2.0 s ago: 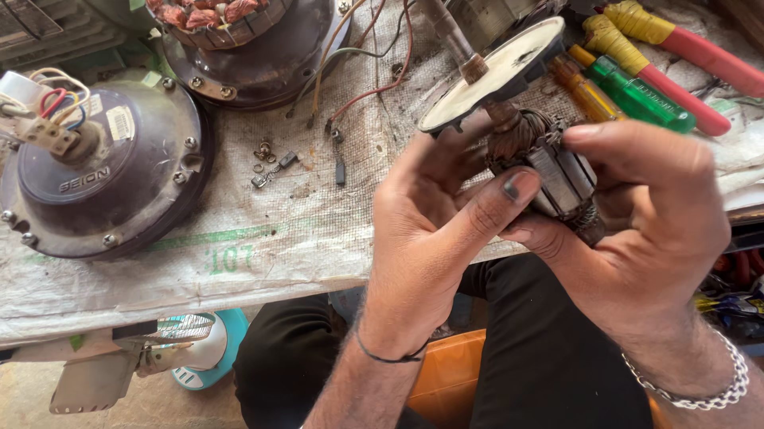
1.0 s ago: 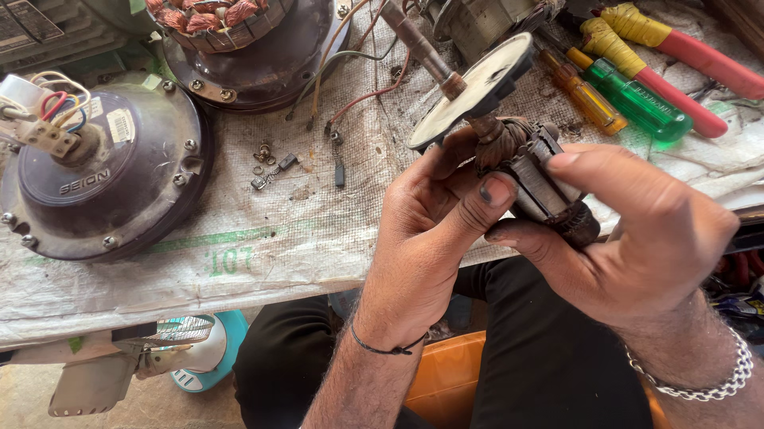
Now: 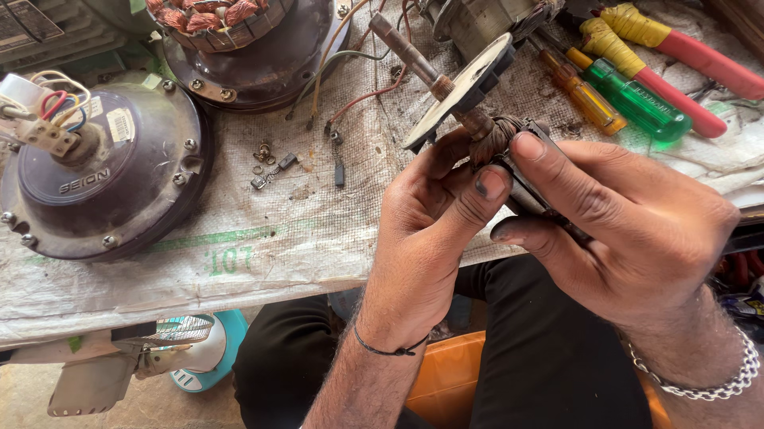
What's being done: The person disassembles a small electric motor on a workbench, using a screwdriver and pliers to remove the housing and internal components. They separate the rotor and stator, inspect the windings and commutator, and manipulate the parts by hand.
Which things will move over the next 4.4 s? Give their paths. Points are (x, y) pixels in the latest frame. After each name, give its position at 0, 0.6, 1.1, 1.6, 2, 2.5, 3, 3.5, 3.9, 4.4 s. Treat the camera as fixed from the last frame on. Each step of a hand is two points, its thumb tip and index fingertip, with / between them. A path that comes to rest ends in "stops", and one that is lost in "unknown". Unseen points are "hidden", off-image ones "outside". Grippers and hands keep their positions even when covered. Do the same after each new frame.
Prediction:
left hand: (495, 182)/(496, 142) (461, 156)/(499, 149) (469, 163)/(507, 145) (472, 163)/(513, 150) (463, 164)/(504, 156) (465, 169)/(510, 158) (472, 169)/(512, 161) (472, 168)/(510, 160) (472, 173)/(511, 155) (473, 172)/(504, 158)
right hand: (492, 232)/(528, 133) (490, 250)/(551, 123) (492, 273)/(536, 111) (492, 274)/(532, 115) (490, 233)/(542, 116) (493, 229)/(541, 115) (508, 230)/(531, 137) (512, 226)/(532, 141) (504, 224)/(534, 137) (499, 233)/(504, 149)

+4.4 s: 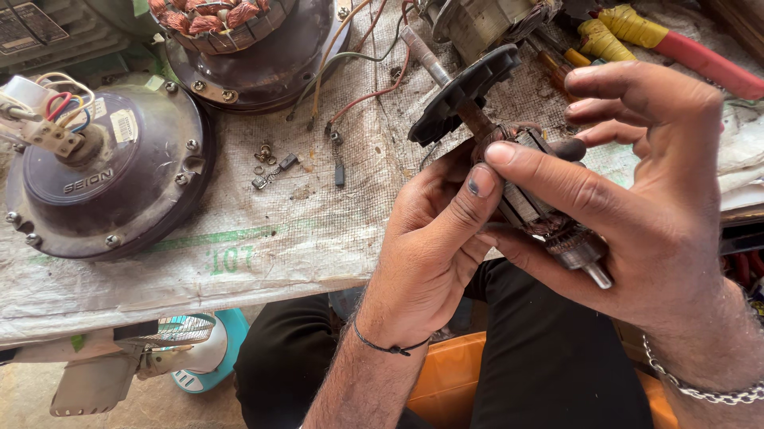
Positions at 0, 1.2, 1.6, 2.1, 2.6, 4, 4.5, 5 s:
motor rotor with cooling fan: (501, 151) (487, 146) (492, 150) (492, 150) (484, 161) (486, 158) (482, 163) (488, 161)
left hand: (473, 171)/(504, 157) (449, 172)/(485, 122) (457, 169)/(491, 123) (455, 162)/(493, 139) (462, 169)/(492, 139) (443, 163)/(482, 148) (441, 160)/(472, 138) (461, 169)/(483, 139)
right hand: (499, 232)/(503, 148) (498, 201)/(537, 121) (497, 212)/(522, 132) (496, 219)/(540, 141) (491, 207)/(505, 161) (502, 215)/(539, 141) (498, 216)/(535, 144) (491, 221)/(538, 137)

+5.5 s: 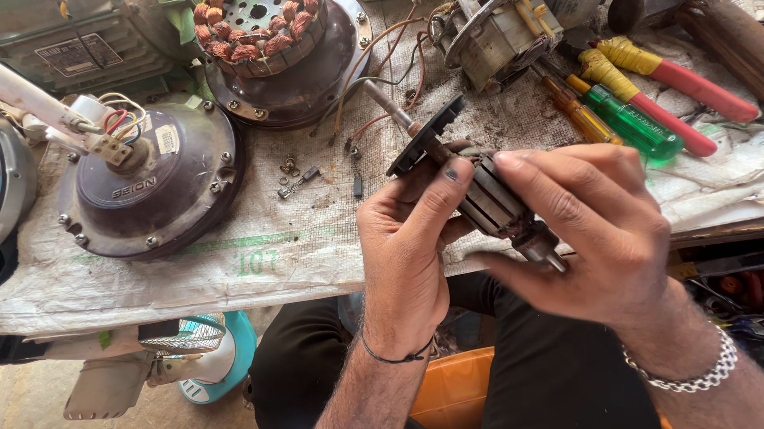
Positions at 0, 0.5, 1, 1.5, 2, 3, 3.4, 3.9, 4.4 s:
motor rotor with cooling fan: (466, 175) (531, 143) (498, 136) (497, 138) (497, 143) (501, 163) (487, 155) (500, 152) (489, 159)
left hand: (455, 172)/(465, 159) (519, 196)/(517, 132) (507, 184)/(500, 131) (510, 195)/(484, 154) (518, 193)/(499, 146) (499, 197)/(502, 149) (489, 187)/(495, 152) (510, 192)/(514, 144) (502, 190)/(495, 152)
right hand: (473, 248)/(508, 161) (536, 210)/(536, 113) (519, 187)/(531, 127) (502, 213)/(540, 126) (555, 193)/(546, 116) (558, 198)/(562, 144) (495, 222)/(509, 162) (522, 212)/(549, 128) (518, 230)/(527, 145)

